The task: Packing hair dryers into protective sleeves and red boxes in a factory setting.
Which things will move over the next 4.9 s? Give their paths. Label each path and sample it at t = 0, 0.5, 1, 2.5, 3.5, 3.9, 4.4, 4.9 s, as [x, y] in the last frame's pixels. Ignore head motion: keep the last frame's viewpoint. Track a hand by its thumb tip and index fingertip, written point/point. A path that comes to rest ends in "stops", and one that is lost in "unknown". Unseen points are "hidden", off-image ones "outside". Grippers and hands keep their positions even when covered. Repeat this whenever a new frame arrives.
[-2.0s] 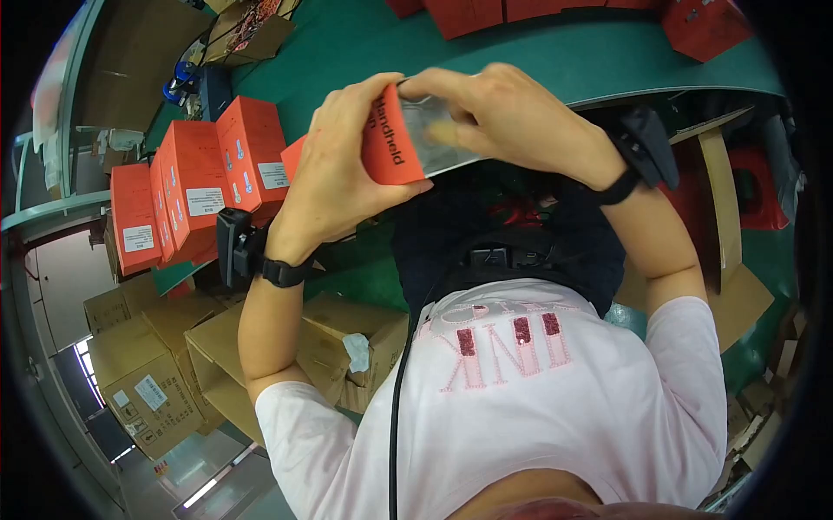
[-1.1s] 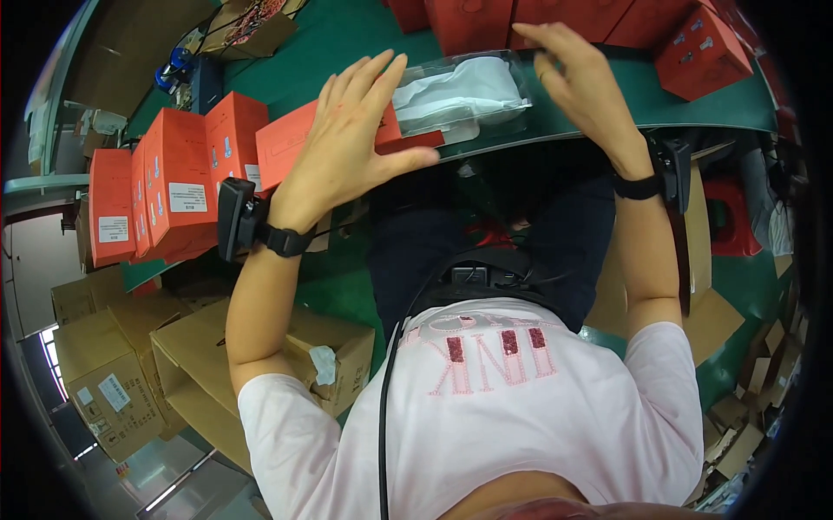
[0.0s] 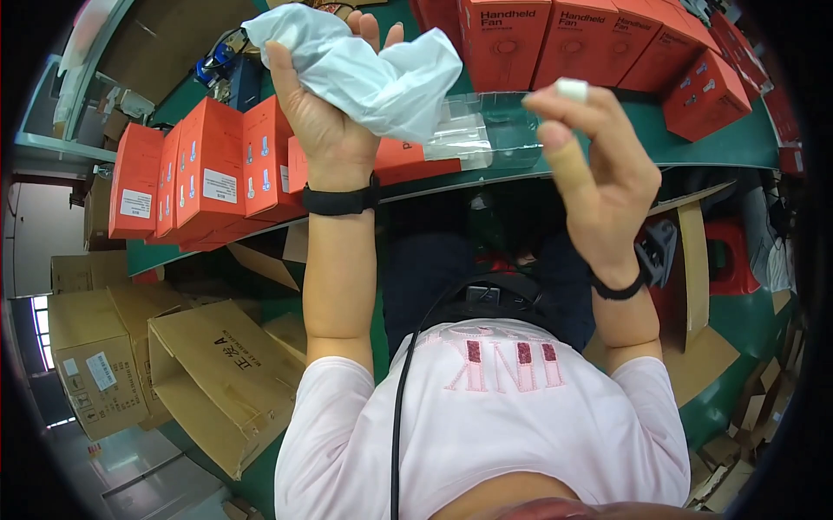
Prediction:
red handheld fan box: [371, 159] [371, 159] [371, 159] [371, 159] [371, 159] [354, 151] [406, 109] [435, 107]
clear plastic tray: [482, 130] [482, 130] [482, 130] [482, 130] [482, 130] [451, 129] [478, 46] [414, 85]
gray fan in white sleeve: [358, 71] [451, 104] [443, 127] [451, 83] [515, 129] [457, 132] [457, 47] hidden
left hand: [256, 54]/[317, 18] [383, 53]/[391, 37] [338, 49]/[376, 41] [407, 75]/[440, 58] [421, 169]/[394, 64] [426, 176]/[406, 94] [477, 143]/[407, 39] [516, 129]/[449, 19]
right hand: [542, 127]/[536, 98] [475, 167]/[471, 143] [505, 185]/[473, 164] [573, 246]/[679, 107] [566, 169]/[527, 111] [472, 166]/[450, 101] [565, 128]/[544, 25] [496, 38]/outside

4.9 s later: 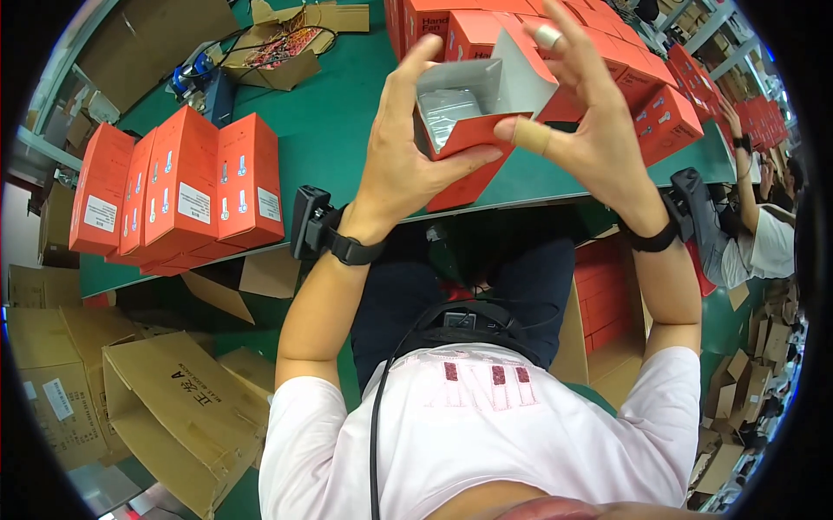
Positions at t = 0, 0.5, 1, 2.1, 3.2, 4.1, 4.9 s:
red handheld fan box: [469, 136] [431, 134] [519, 150] hidden [690, 137] stops
red handheld fan box: [100, 188] [100, 188] [100, 188] [87, 187] [437, 192] [431, 182] [366, 167]
clear plastic tray: hidden hidden hidden hidden hidden [452, 186] [465, 159]
left hand: [504, 162]/[458, 55] [490, 142]/[378, 86] [510, 218]/[461, 113] [98, 201]/[58, 225] [467, 222]/[501, 162] [439, 226]/[454, 135] [400, 204]/[417, 122]
right hand: [510, 81]/[526, 21] [433, 140]/[420, 93] [513, 161]/[526, 69] [648, 149]/[675, 108] [494, 213]/[503, 167] [513, 193]/[482, 169] [512, 150]/[506, 140]

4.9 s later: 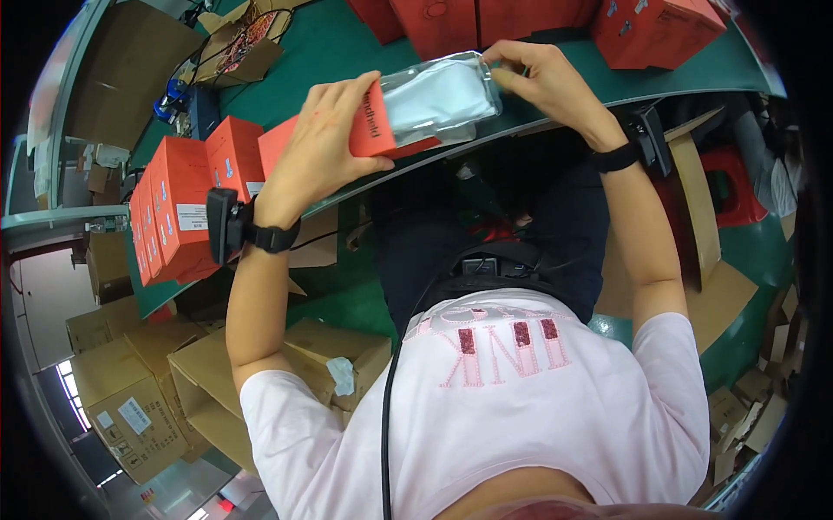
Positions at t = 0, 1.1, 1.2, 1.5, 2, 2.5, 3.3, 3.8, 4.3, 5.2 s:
red handheld fan box: [332, 136] [314, 150] [314, 150] [314, 150] [314, 150] [314, 150] [314, 150] [314, 150] [314, 150] [325, 149]
clear plastic tray: [442, 95] [367, 118] stops
gray fan in white sleeve: [436, 97] [304, 52] [328, 79] [343, 97] [368, 88] [389, 97] [425, 31] [397, 56] [414, 75] [428, 97]
left hand: [383, 161]/[373, 74] [231, 52]/[260, 14] [226, 65]/[291, 20] [237, 69]/[281, 35] [238, 65]/[304, 23] [335, 46]/[361, 33] [465, 121]/[445, 54] [363, 49]/[397, 23] [456, 120]/[465, 90] [387, 159]/[353, 85]
right hand: [493, 71]/[485, 62] [505, 26]/[490, 2] [474, 85]/[463, 55] [414, 136]/[400, 107] [441, 175]/[404, 121] [466, 155]/[423, 121] [503, 122]/[496, 60] [555, 149]/[639, 57] [542, 138]/[508, 125] [437, 110]/[402, 88]

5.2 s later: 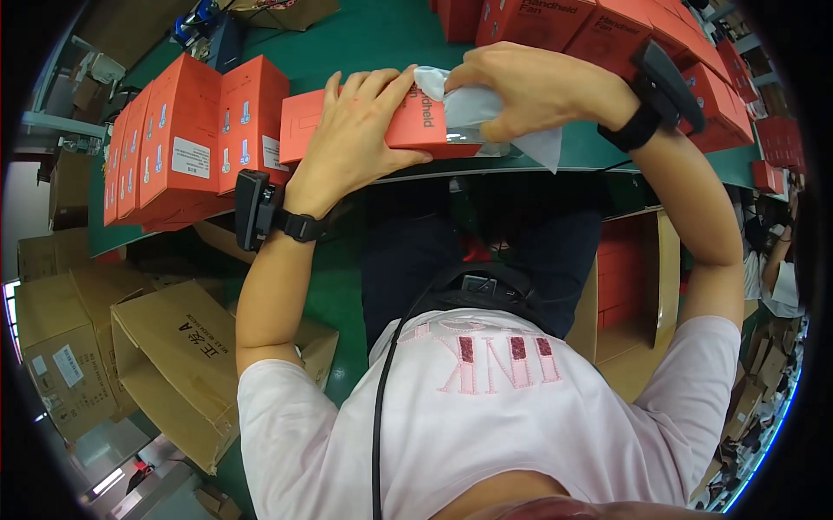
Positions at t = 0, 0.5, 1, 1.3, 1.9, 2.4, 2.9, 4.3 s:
red handheld fan box: [364, 125] [370, 120] [552, 113] [575, 95] [556, 86] [519, 72] [514, 75] [716, 102]
clear plastic tray: [469, 130] [469, 130] [595, 44] [600, 6] [553, 34] hidden hidden hidden
gray fan in white sleeve: [488, 110] [482, 112] [555, 56] [549, 8] hidden hidden hidden hidden
left hand: [419, 156]/[416, 70] [416, 156]/[430, 63] [563, 153]/outside [578, 50]/outside [537, 23]/outside [559, 123]/[484, 20] [546, 136]/[473, 53] [636, 161]/[614, 89]
right hand: [495, 126]/[461, 91] [495, 76]/[500, 47] [622, 132]/[601, 51] [627, 51]/outside [586, 67]/[645, 1] [540, 91]/[531, 32] [549, 99]/[510, 47] [685, 107]/[685, 97]

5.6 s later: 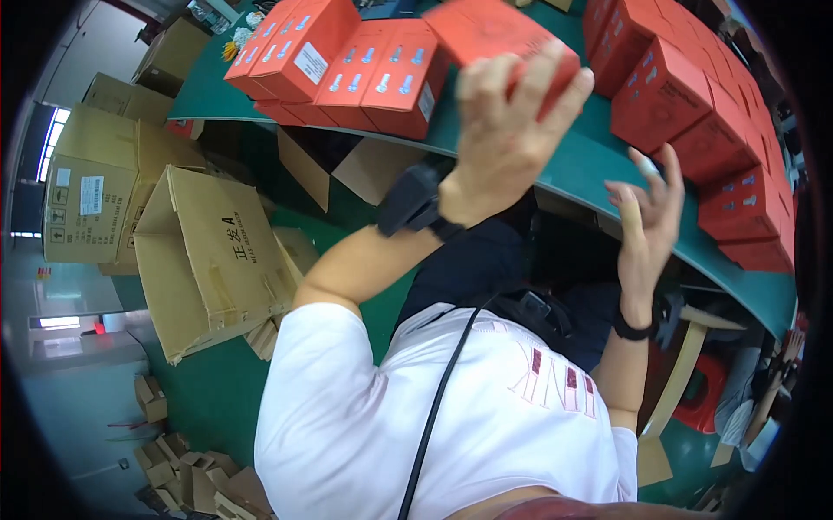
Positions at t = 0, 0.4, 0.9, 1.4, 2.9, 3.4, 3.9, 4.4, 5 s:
red handheld fan box: [501, 45] [570, 124] [600, 173] [603, 188] [640, 201] [624, 194] [586, 122] [550, 106] [550, 106]
clear plastic tray: hidden hidden hidden hidden [616, 204] [613, 215] [640, 167] [646, 180] [646, 180]
gray fan in white sleeve: hidden hidden hidden hidden hidden hidden [621, 160] [628, 174] [598, 146]
left hand: [542, 111]/[576, 76] [526, 157]/[605, 99] [595, 205]/[643, 175] [582, 219]/[636, 186] [571, 219]/[626, 163] [564, 220]/[628, 172] [572, 173]/[617, 118] [614, 188]/[634, 118] [590, 176]/[622, 112]
right hand: [621, 187]/[662, 148] [634, 208]/[644, 181] [612, 210]/[622, 181] [609, 223]/[613, 188] [641, 241]/[647, 201] [612, 228]/[622, 190] [664, 170]/[670, 145] [675, 147]/[663, 138] [613, 141]/[625, 121]

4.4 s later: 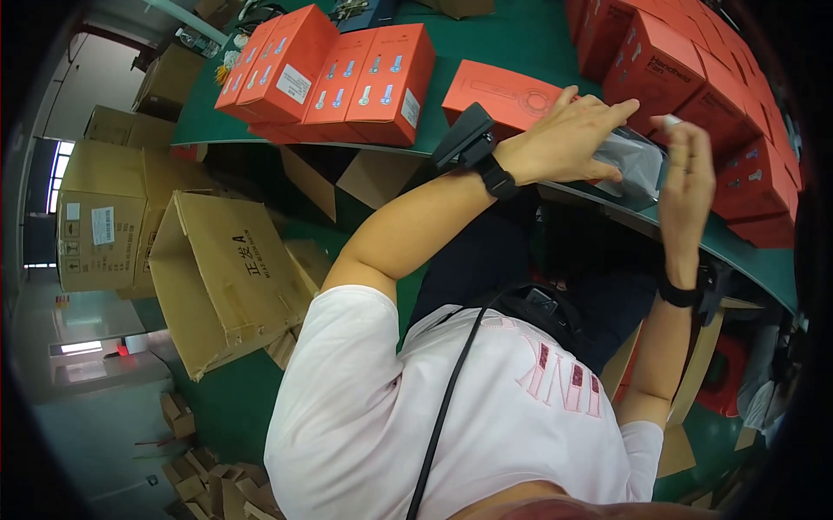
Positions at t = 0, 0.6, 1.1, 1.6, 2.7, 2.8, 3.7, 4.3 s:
gray fan in white sleeve: [630, 162] [595, 136] [586, 40] [606, 121] [600, 135] [602, 129] [594, 99] [608, 284]
left hand: [616, 178]/[631, 103] [591, 168]/[618, 98] outside [563, 37]/[588, 46] [522, 12]/[595, 29] [529, 12]/[607, 37] [571, 59]/[597, 63] [577, 230]/[602, 215]
right hand: [676, 130]/[663, 121] [609, 130]/[620, 108] [714, 165]/[724, 143] [620, 187]/[617, 158] [632, 245]/[613, 192] [632, 244]/[610, 190] [644, 229]/[782, 230] [617, 345]/[594, 238]

